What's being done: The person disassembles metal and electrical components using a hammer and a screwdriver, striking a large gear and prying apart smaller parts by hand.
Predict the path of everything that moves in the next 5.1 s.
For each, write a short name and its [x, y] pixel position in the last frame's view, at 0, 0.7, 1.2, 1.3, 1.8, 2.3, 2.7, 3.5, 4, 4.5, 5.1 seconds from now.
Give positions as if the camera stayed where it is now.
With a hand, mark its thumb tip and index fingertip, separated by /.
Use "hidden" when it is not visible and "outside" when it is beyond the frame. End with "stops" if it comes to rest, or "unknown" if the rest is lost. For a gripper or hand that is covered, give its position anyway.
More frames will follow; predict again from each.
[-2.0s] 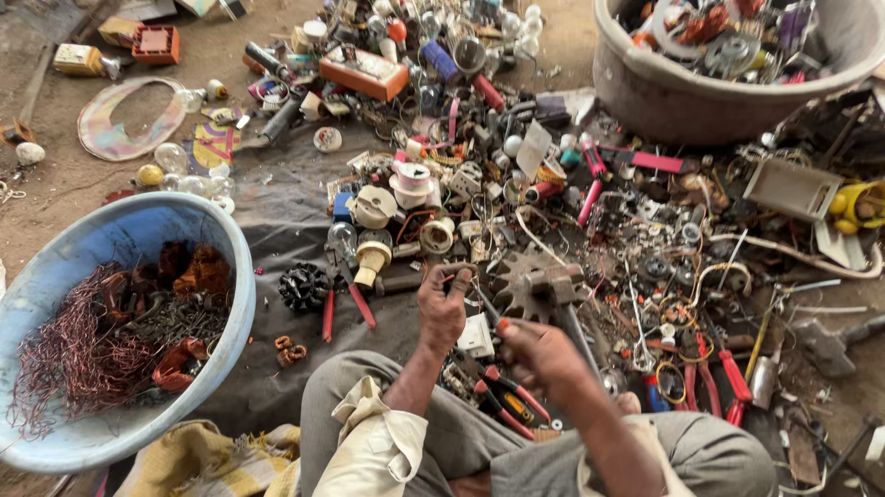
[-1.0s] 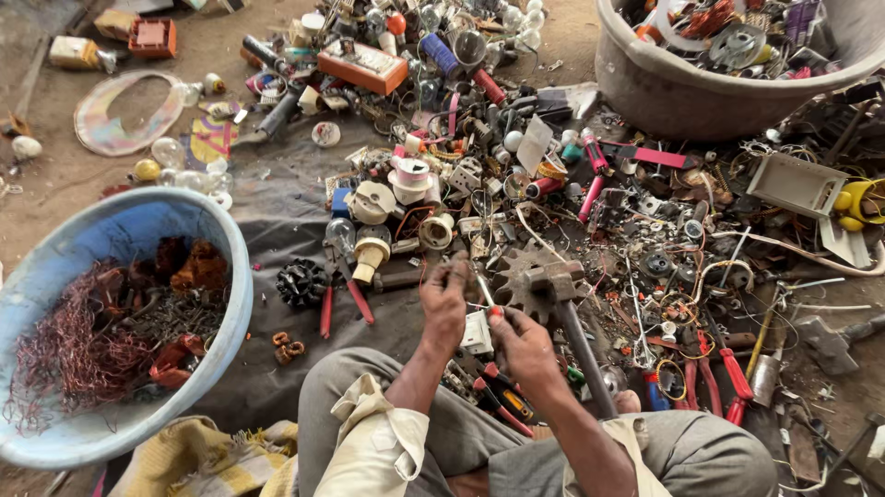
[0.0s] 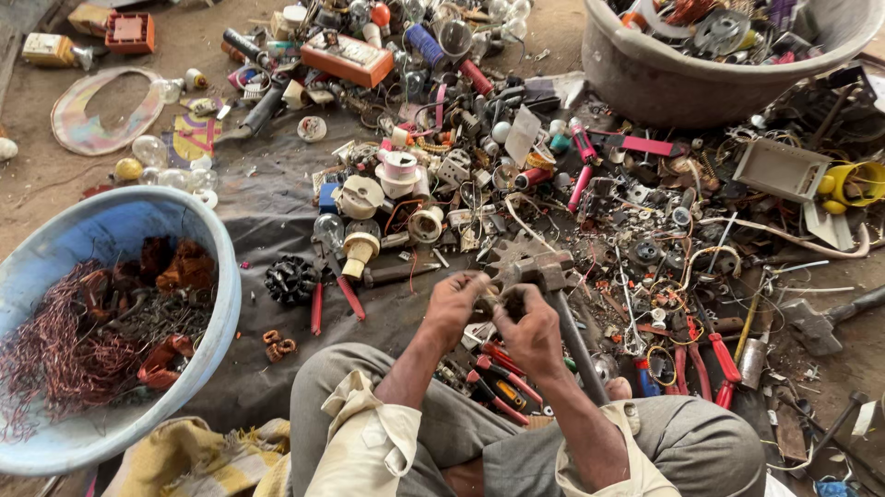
white square plastic casing: [478, 333] [478, 333] [478, 333] [478, 333] [478, 333] [478, 333] [478, 333] [506, 301] [508, 298] [379, 378] hidden
small transformer with copper coil: [492, 294] [488, 300] [489, 293] [489, 295] [542, 300] [516, 312] [526, 310] [534, 326] [532, 325] [541, 332] [517, 329]
thin bent brass strip: hidden hidden hidden hidden [454, 332] [413, 320] [380, 310] [382, 303] stops
left hand: [484, 280]/[489, 280] [484, 278]/[485, 280] [473, 268]/[475, 292] [489, 277]/[478, 289] [441, 261]/[435, 258] [467, 316]/[441, 311] [433, 292]/[410, 295] [491, 316]/[493, 316] [466, 326]/[457, 312] [368, 403]/[372, 375] outside
right hand: [500, 309]/[506, 300] [488, 313]/[495, 290] [496, 303]/[492, 299] [500, 299]/[492, 298] [561, 284]/[549, 272] [519, 300]/[514, 293] [537, 294]/[524, 290] [535, 294]/[519, 297] [527, 304]/[523, 291] [543, 312]/[540, 299] [526, 332]/[523, 305]

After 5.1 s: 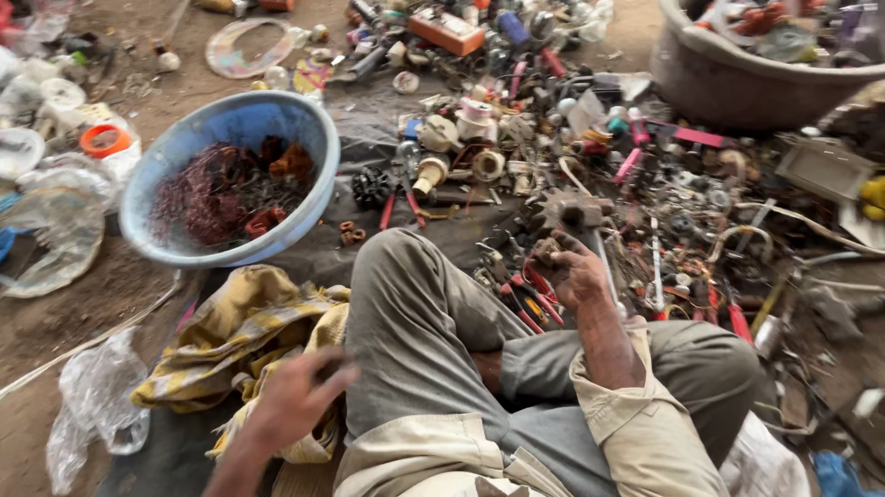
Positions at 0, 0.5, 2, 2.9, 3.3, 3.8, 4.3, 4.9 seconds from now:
steel hammer with dark handle: [590, 235] [590, 235] [590, 235] [600, 229] [604, 227] [601, 226] [603, 227] [598, 218]
small transformer with copper coil: [546, 254] [553, 251] [553, 255] [542, 201] hidden hidden hidden [553, 182]
short flat steel punch: hidden hidden hidden hidden hidden hidden [495, 158] [557, 166]
left hand: [351, 373]/[346, 355] [538, 262]/[542, 236] [552, 256]/[562, 237] [536, 208]/[542, 193] [504, 199]/[500, 199] [505, 236]/[500, 232] [502, 163]/[498, 158] [561, 176]/[554, 165]
right hand: [554, 256]/[555, 236] [562, 257]/[571, 230] [564, 247]/[560, 250] [581, 248]/[581, 259] [582, 244]/[582, 255] [580, 242]/[580, 253] [583, 244]/[582, 252] [578, 238]/[579, 247]

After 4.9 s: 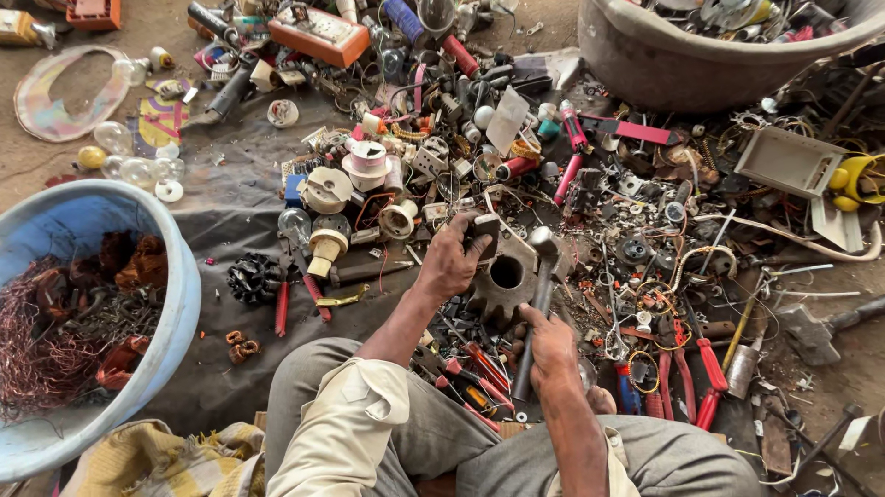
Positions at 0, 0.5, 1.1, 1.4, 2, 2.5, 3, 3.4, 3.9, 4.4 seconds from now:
steel hammer with dark handle: [542, 287] [540, 290] [570, 282] [562, 285] [540, 266] [546, 273] [564, 284] [567, 294] [577, 300] [564, 305]
small transformer with copper coil: [483, 244] [484, 247] [486, 251] [484, 253] hidden hidden hidden hidden [492, 287] [494, 284]
short flat steel punch: [484, 224] [489, 230] [491, 235] [491, 234] [481, 240] [481, 247] [419, 239] hidden hidden hidden
left hand: [490, 238]/[481, 221] [490, 243]/[484, 223] [487, 248]/[486, 228] [492, 246]/[486, 226] [486, 253]/[483, 230] [467, 254]/[476, 242] [430, 252]/[422, 239] [426, 270]/[426, 273] [489, 293]/[484, 279] [482, 292]/[480, 275]
right hand: [524, 308]/[527, 318] [521, 310]/[525, 318] [550, 307]/[545, 308] [542, 304]/[546, 309] [534, 278]/[537, 293] [538, 281]/[544, 304] [559, 279]/[550, 297] [562, 287]/[550, 305] [571, 291]/[560, 307] [557, 296]/[547, 315]

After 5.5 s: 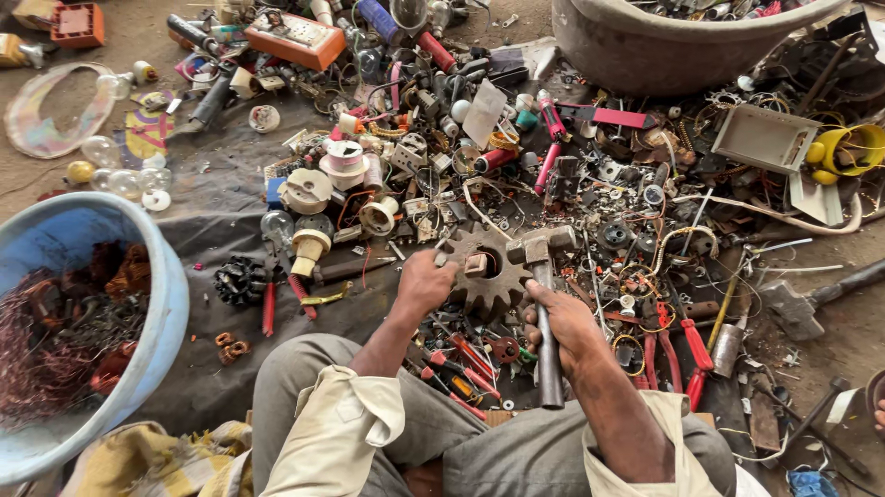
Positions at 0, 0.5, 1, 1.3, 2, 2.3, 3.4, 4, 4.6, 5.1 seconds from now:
steel hammer with dark handle: [543, 287] [522, 298] [512, 294] [512, 295] [500, 326] [500, 326] [502, 277] [511, 282] [502, 291] [532, 272]
small transformer with copper coil: [476, 262] [450, 257] [450, 251] [455, 256] [494, 272] [490, 274] [463, 278] stops
short flat steel punch: [441, 258] [433, 265] [434, 253] hidden hidden hidden hidden hidden hidden [434, 236]
left hand: [453, 264]/[449, 265] [444, 273]/[438, 271] [455, 253]/[444, 266] [465, 252]/[463, 241] [478, 269]/[481, 265] [483, 273]/[484, 270] [453, 282]/[454, 273] [460, 291]/[452, 276] [459, 281]/[457, 266] [452, 240]/[467, 231]
right hand: [534, 282]/[527, 297] [508, 295]/[510, 309] [497, 300]/[502, 311] [498, 299]/[503, 311] [490, 293]/[508, 263] [505, 288]/[505, 265] [501, 302]/[521, 292] [505, 312]/[518, 305] [504, 318]/[520, 314] [522, 299]/[529, 287]

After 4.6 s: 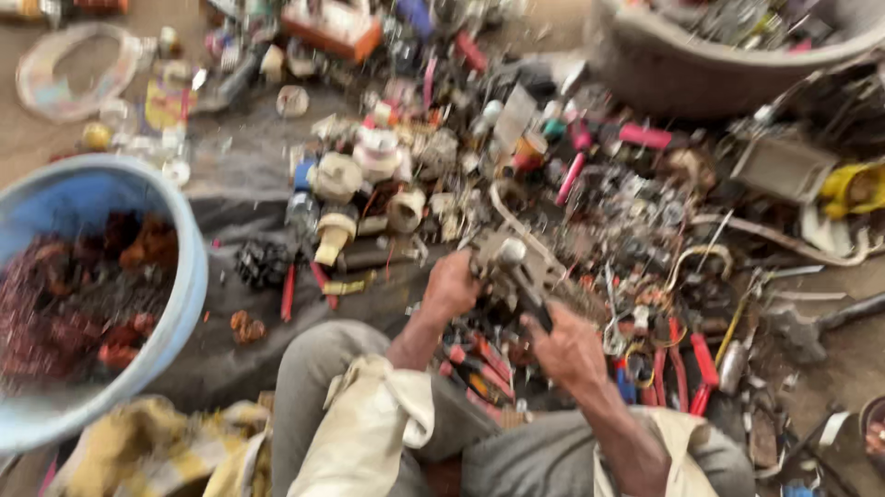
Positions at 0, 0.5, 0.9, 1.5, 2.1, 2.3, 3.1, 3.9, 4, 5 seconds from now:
steel hammer with dark handle: [524, 287] [560, 270] [563, 266] [558, 268] [564, 263] [565, 262] [542, 274] [554, 261] [600, 264] [718, 247]
small transformer with copper coil: [487, 271] [488, 272] [495, 267] [495, 267] [509, 264] [509, 264] hidden hidden hidden hidden
short flat steel punch: hidden [464, 228] [481, 236] [482, 237] [478, 245] [477, 245] [484, 253] [493, 254] stops
left hand: [479, 275]/[478, 259] [482, 233]/[498, 225] [495, 242]/[508, 240] [496, 243]/[510, 242] [493, 254]/[498, 258] [492, 257]/[499, 260] [496, 256]/[495, 270] [502, 262]/[507, 264] [504, 265]/[511, 262] [501, 271]/[512, 268]
right hand: [526, 314]/[539, 311] [551, 295]/[555, 284] [555, 292]/[555, 285] [552, 292]/[550, 290] [559, 289]/[554, 287] [559, 288]/[555, 283] [540, 307]/[551, 285] [562, 301]/[573, 279] [576, 308]/[592, 272] [644, 299]/[649, 279]

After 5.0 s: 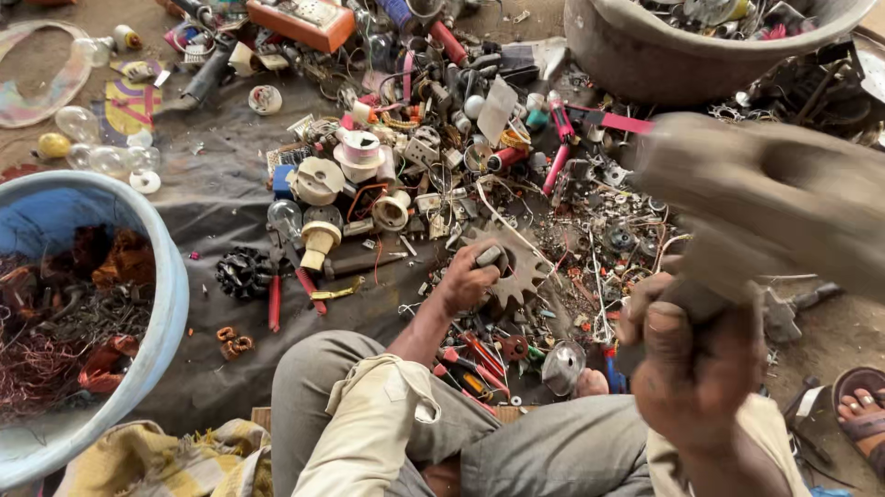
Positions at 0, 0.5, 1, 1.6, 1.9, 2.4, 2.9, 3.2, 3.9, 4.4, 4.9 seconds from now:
steel hammer with dark handle: [719, 255] [650, 240] [572, 281] [587, 277] [545, 270] [553, 282] [689, 273] [638, 247] [789, 362] [779, 373] [708, 234]
left hand: [494, 272]/[505, 269] [491, 267]/[504, 262] [492, 262]/[510, 245] [502, 264]/[507, 263] [500, 273]/[502, 273] [500, 277]/[499, 284] [497, 275]/[499, 276] [497, 273]/[498, 271] stops
right hand: [648, 307]/[651, 286] [611, 297]/[613, 286] [574, 303]/[567, 318] [581, 312]/[578, 296] [545, 296]/[550, 302] [557, 314]/[567, 317] [549, 298]/[559, 293] [605, 303]/[597, 309] [625, 331]/[612, 314] [649, 329]/[638, 306] [630, 315]/[621, 299]

